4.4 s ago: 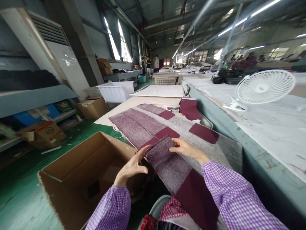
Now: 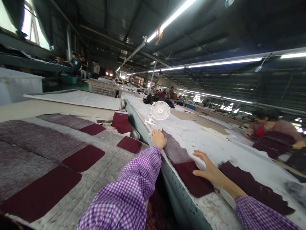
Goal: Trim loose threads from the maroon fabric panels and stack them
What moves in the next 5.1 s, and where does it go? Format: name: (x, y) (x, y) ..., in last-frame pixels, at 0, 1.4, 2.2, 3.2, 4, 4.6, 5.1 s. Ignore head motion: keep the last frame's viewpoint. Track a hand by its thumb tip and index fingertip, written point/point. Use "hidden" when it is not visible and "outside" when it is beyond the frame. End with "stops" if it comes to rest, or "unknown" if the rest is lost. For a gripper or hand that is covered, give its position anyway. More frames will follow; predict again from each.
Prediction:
left hand: (164, 139)/(160, 133) (164, 138)/(160, 133) (159, 138)/(162, 139) (159, 142)/(161, 142) (159, 141)/(161, 142) (160, 142)/(162, 141) (160, 138)/(157, 135)
right hand: (194, 169)/(193, 155) (164, 140)/(160, 133) (166, 141)/(163, 132) (167, 139)/(165, 132) (177, 127)/(178, 127) (183, 174)/(179, 175) (183, 175)/(180, 174)

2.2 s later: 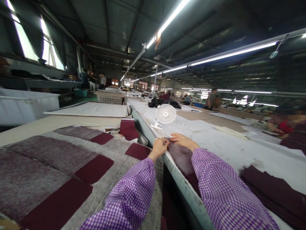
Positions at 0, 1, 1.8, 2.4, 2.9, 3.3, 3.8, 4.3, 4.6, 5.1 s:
left hand: (167, 143)/(170, 144) (167, 147)/(169, 147) (167, 146)/(170, 147) (168, 147)/(170, 146) (168, 143)/(165, 140) (167, 145)/(168, 144) (167, 146)/(169, 144) (159, 133)/(156, 133) (157, 139)/(157, 141) (176, 160)/(177, 163)
right hand: (175, 145)/(170, 136) (176, 143)/(173, 136) (185, 130)/(186, 129) (197, 184)/(193, 186) (197, 186)/(194, 184) (199, 176)/(195, 177) (180, 161)/(173, 159) (176, 162)/(169, 160) (191, 161)/(181, 153) (189, 158)/(177, 152)

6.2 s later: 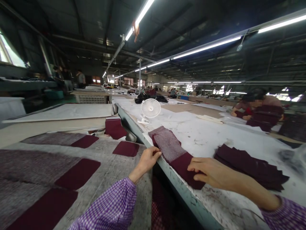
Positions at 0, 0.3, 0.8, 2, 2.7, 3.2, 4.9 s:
maroon fabric panel: hidden hidden hidden (190, 168) (191, 165) (235, 151) (224, 202)
left hand: (161, 152)/(162, 154) (160, 152)/(160, 152) (155, 148)/(157, 146) (167, 160)/(171, 162) (175, 163)/(178, 165) (183, 157)/(182, 157) (212, 173)/(214, 176)
right hand: (195, 173)/(190, 174) (193, 170)/(194, 176) (195, 168)/(193, 174) (178, 161)/(178, 162) (181, 158)/(180, 159) (221, 139)/(221, 146) (228, 173)/(222, 174)

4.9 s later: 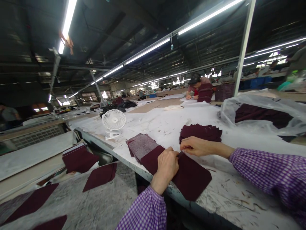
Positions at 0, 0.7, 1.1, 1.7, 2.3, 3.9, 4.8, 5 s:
maroon fabric panel: (190, 176) (191, 176) (192, 176) (188, 177) (187, 176) (183, 178) (195, 144) (196, 140)
left hand: (176, 158)/(179, 159) (177, 157)/(180, 159) (177, 157)/(180, 162) (168, 162)/(172, 164) (164, 162)/(167, 163) (152, 170)/(156, 172) (157, 171)/(159, 171) (153, 167)/(156, 168)

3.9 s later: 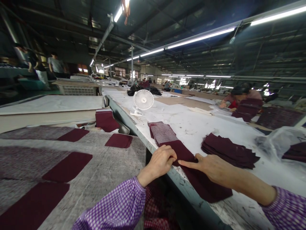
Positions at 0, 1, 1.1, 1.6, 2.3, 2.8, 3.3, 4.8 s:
maroon fabric panel: (207, 180) (228, 156) (230, 153) hidden hidden hidden hidden hidden
maroon fabric panel: hidden hidden (177, 148) (180, 149) (191, 172) (198, 174) (201, 173) (203, 174)
left hand: (173, 157)/(176, 161) (177, 161)/(178, 162) (174, 156)/(176, 158) (170, 147)/(172, 151) (181, 142)/(181, 141) (180, 142)/(181, 138) (193, 154)/(197, 155) (192, 157)/(196, 158)

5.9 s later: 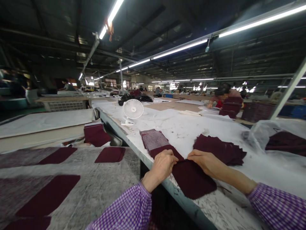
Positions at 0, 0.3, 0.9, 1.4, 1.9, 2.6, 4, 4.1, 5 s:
maroon fabric panel: (193, 178) (193, 177) (192, 177) (190, 176) (206, 171) (213, 149) hidden hidden hidden
maroon fabric panel: hidden hidden hidden hidden hidden hidden (195, 127) (196, 144) (194, 177)
left hand: (175, 160)/(178, 162) (174, 160)/(176, 165) (166, 158)/(169, 159) (163, 158)/(167, 162) (174, 172)/(169, 162) (173, 165)/(174, 165) (167, 150)/(167, 153) (162, 139)/(169, 146) (183, 157)/(185, 155)
right hand: (194, 159)/(186, 161) (194, 163)/(180, 160) (193, 161)/(174, 162) (190, 160)/(168, 163) (192, 159)/(187, 162) (214, 141)/(214, 133) (197, 121)/(196, 124) (188, 140)/(186, 139) (198, 166)/(190, 154)

